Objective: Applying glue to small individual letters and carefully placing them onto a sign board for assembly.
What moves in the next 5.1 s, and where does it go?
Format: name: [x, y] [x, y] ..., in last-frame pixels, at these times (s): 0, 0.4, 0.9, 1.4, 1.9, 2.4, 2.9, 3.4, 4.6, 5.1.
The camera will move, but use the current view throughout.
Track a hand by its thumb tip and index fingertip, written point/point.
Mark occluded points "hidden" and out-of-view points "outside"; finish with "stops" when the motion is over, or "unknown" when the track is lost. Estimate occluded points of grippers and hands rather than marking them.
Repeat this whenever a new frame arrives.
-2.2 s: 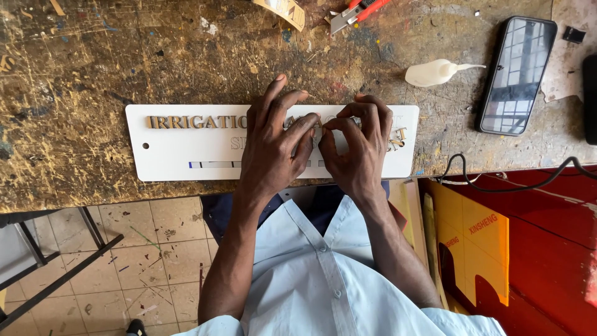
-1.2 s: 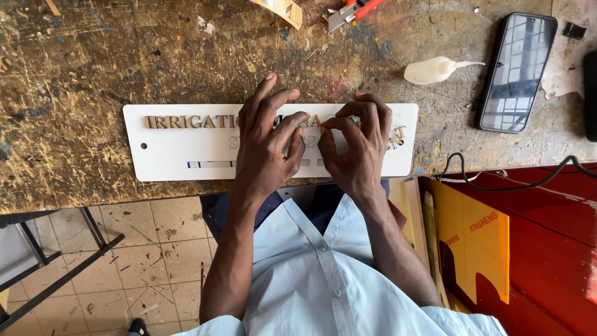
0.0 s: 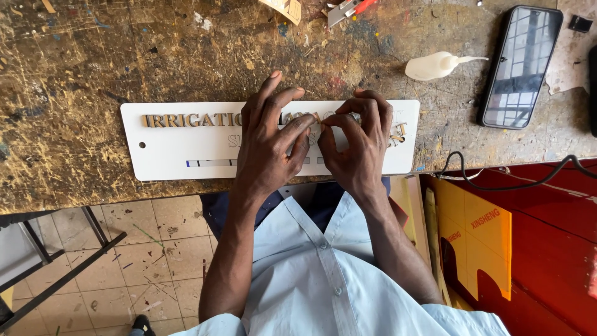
left hand: [307, 126]/[315, 122] [308, 126]/[314, 123] [309, 123]/[314, 123] [309, 124]/[314, 124] [307, 124]/[314, 122] [307, 125]/[317, 122] [308, 125]/[317, 119] [246, 135]/[258, 132] [208, 145]/[215, 140] [304, 147]/[308, 138]
right hand: [327, 123]/[328, 124] [328, 122]/[328, 123] [329, 123]/[329, 123] [329, 123]/[329, 125] [338, 122]/[332, 119] [350, 124]/[345, 122] [353, 124]/[350, 120] [354, 124]/[346, 123] [363, 131]/[357, 130] [457, 99]/[497, 68]

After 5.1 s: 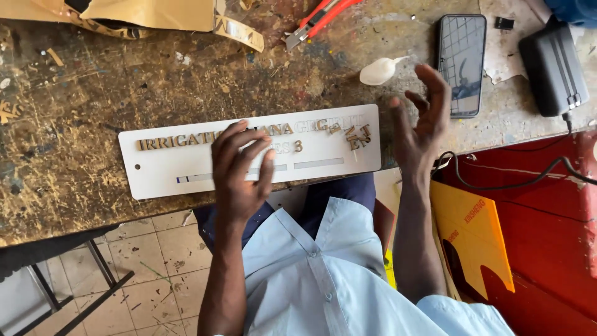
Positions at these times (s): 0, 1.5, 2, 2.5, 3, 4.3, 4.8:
small translucent glue bottle: [379, 72] [358, 129] [353, 131] [354, 130] [352, 130] [356, 131] [358, 129]
gold letter G: [321, 125] [274, 137] stops
left hand: [271, 150]/[271, 141] [272, 142]/[268, 131] [274, 140]/[269, 128] stops
right hand: [394, 94]/[422, 66] [352, 135]/[365, 120] [345, 137]/[359, 122] [345, 138]/[358, 123] [344, 138]/[356, 122] [351, 138]/[363, 123] [353, 135]/[365, 121]

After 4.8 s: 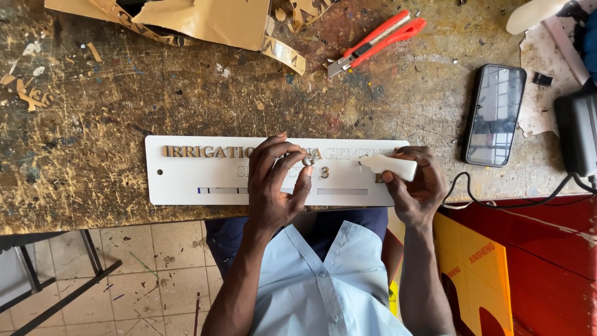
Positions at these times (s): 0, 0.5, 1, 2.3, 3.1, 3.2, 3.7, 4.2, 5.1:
small translucent glue bottle: [390, 166] [390, 164] [389, 164] [425, 110] stops
gold letter G: [308, 161] [308, 160] [309, 159] [332, 162] [325, 169] [324, 169] [338, 156] [332, 158] [331, 157]
left hand: [308, 168]/[306, 155] [309, 167]/[306, 156] [309, 167]/[307, 155] [329, 170]/[332, 157] [323, 175]/[326, 164] [323, 176]/[327, 166] [329, 180]/[326, 162] stops
right hand: [385, 173]/[398, 159] [384, 170]/[399, 157] [383, 171]/[397, 158] [419, 117]/[445, 106] [329, 173]/[327, 163] [329, 173]/[328, 165] [341, 159]/[341, 151] [335, 160]/[335, 154] [336, 159]/[334, 152]

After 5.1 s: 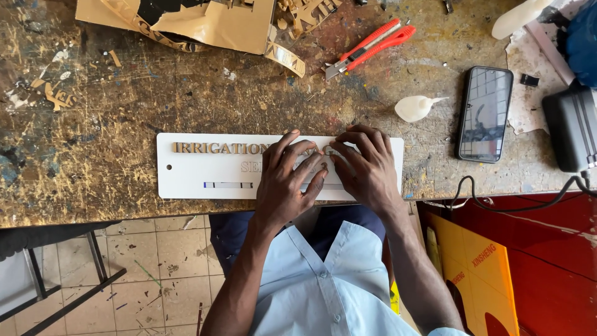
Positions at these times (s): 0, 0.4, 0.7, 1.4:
right hand: [332, 153]/[330, 146] [331, 152]/[330, 146] [331, 152]/[330, 145] [354, 153]/[338, 143]

